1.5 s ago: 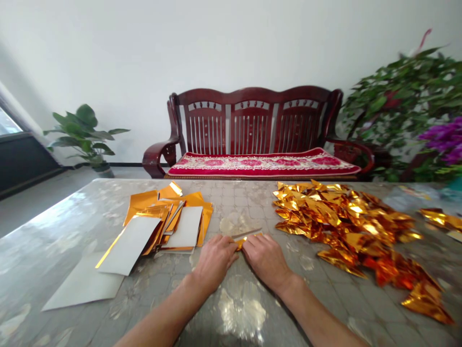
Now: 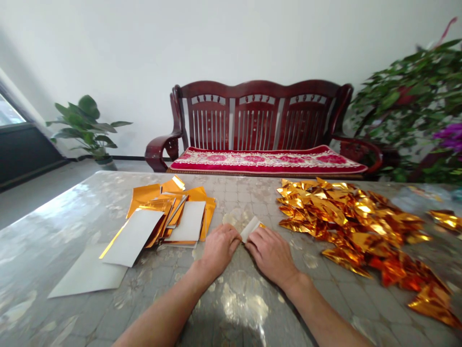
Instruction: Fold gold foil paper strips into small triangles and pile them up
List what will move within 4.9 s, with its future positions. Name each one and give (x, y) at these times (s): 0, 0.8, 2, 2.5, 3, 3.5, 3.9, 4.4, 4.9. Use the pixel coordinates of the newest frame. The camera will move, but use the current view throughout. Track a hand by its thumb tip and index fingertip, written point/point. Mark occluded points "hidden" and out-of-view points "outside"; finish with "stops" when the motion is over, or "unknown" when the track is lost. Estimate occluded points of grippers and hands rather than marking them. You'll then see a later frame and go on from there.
left hand: (239, 239)/(239, 243) (238, 242)/(241, 244) (240, 241)/(238, 245) (239, 242)/(239, 246) (240, 240)/(237, 244) (241, 240)/(237, 244) (239, 239)/(237, 244) (239, 241)/(239, 236) (243, 253)/(244, 250)
right hand: (248, 242)/(251, 244) (248, 237)/(250, 241) (249, 238)/(253, 242) (250, 237)/(254, 240) (251, 235)/(254, 241) (252, 235)/(254, 239) (252, 234)/(255, 239) (251, 235)/(256, 237) (253, 234)/(255, 235)

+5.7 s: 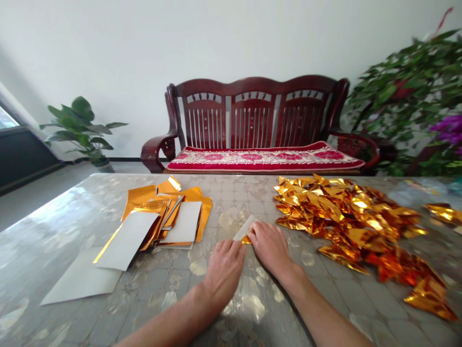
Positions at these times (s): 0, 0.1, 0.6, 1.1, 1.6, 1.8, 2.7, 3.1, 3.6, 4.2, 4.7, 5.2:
gold foil paper with white backing: (243, 235) (244, 234) (250, 237) (251, 243) (252, 248) (252, 249) (250, 255) stops
left hand: (240, 258)/(244, 253) (239, 258)/(245, 253) (246, 258)/(247, 258) (251, 258)/(250, 257) (251, 257)/(250, 252) (251, 258)/(249, 250) (248, 259)/(249, 249) (247, 259)/(248, 249) (248, 260)/(249, 248) (247, 260)/(248, 246) (247, 258)/(246, 246) (246, 256)/(246, 235)
right hand: (251, 231)/(253, 233) (253, 230)/(255, 233) (256, 232)/(256, 236) (258, 233)/(261, 233) (253, 234)/(255, 234) (254, 234)/(254, 236) (251, 234)/(250, 240) (250, 237)/(250, 242) stops

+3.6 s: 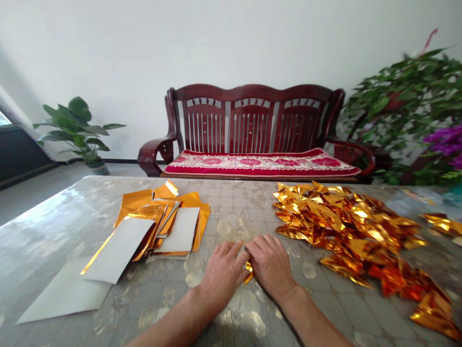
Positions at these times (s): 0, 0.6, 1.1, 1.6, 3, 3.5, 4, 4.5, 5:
gold foil paper with white backing: (248, 268) (248, 268) (248, 268) (248, 269) (245, 259) (235, 253) stops
left hand: (247, 272)/(248, 258) (246, 272)/(247, 257) (247, 270)/(246, 256) (245, 267)/(245, 245) (240, 262)/(246, 258) (237, 280)/(245, 264) (232, 279)/(241, 260) (233, 275)/(238, 267) (232, 275)/(238, 269)
right hand: (249, 249)/(249, 253) (248, 248)/(249, 255) (249, 247)/(249, 254) (250, 249)/(250, 256) (257, 255)/(247, 255) (252, 256)/(243, 252) (263, 248)/(251, 247) (259, 249)/(245, 247) (258, 250)/(245, 248)

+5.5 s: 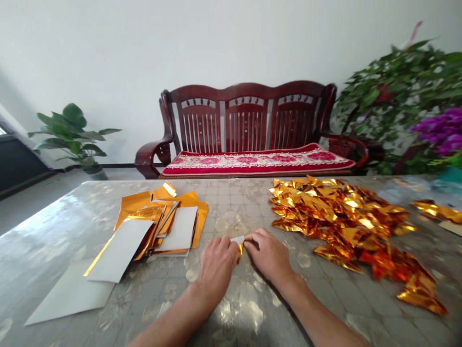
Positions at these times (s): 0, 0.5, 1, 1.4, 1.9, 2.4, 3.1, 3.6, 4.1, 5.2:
gold foil paper with white backing: (238, 247) (235, 252) (232, 249) (234, 254) (235, 255) (235, 256) (234, 265) (232, 272) (232, 273) (239, 281)
left hand: (235, 253)/(233, 255) (235, 254)/(227, 245) (236, 249)/(231, 243) (232, 241)/(236, 243) (232, 242)/(232, 246) (231, 245)/(232, 247) (233, 246)/(233, 249) (232, 247)/(235, 250) (231, 247)/(233, 251) (240, 248)/(234, 254)
right hand: (247, 242)/(245, 242) (246, 245)/(246, 242) (240, 243)/(236, 248) (242, 243)/(240, 246) (241, 245)/(237, 250) (239, 246)/(238, 251) (243, 248)/(244, 255) (241, 251)/(243, 258) (239, 251)/(240, 258) (243, 252)/(242, 258)

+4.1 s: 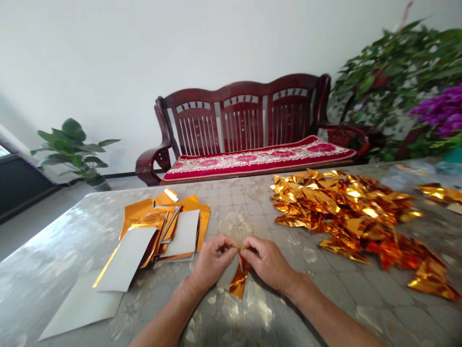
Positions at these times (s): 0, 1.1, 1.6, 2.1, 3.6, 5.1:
gold foil paper with white backing: (238, 274) (245, 281) (243, 251) (249, 250) (240, 249) (241, 251)
left hand: (235, 248)/(238, 251) (244, 247)/(239, 254) (223, 256)/(238, 250) (245, 262)/(246, 268) (242, 273)/(246, 262) (232, 251)/(232, 235)
right hand: (243, 251)/(244, 258) (248, 252)/(246, 257) (256, 235)/(254, 240) (259, 238)/(258, 242) (248, 249)/(251, 249) (254, 246)/(247, 238)

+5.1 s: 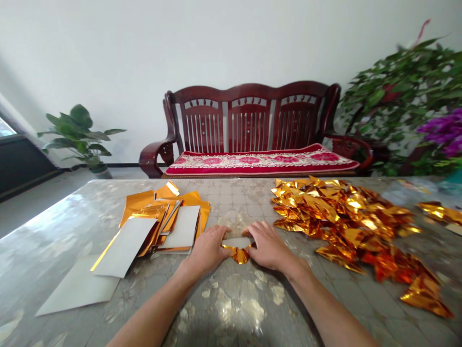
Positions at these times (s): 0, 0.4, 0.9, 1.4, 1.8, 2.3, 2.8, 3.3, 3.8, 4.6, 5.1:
gold foil paper with white backing: (238, 250) (239, 251) (239, 254) (240, 253) (240, 254) (240, 254) (239, 254) (241, 255) (240, 257) (237, 232) (244, 234)
left hand: (229, 249)/(231, 234) (229, 252)/(227, 245) (228, 249)/(227, 249) (228, 247)/(228, 253) (228, 250)/(227, 256) (228, 260)/(228, 260) (232, 266)/(239, 257) (232, 255)/(231, 254) (231, 259)/(229, 256) (236, 233)/(236, 241) (239, 242)/(245, 236)
right hand: (251, 246)/(245, 238) (251, 247)/(247, 241) (250, 246)/(247, 245) (248, 245)/(246, 248) (248, 245)/(245, 250) (254, 246)/(246, 251) (251, 246)/(252, 252) (252, 247)/(252, 247) (253, 248)/(251, 251) (261, 220)/(258, 217) (247, 229)/(243, 233)

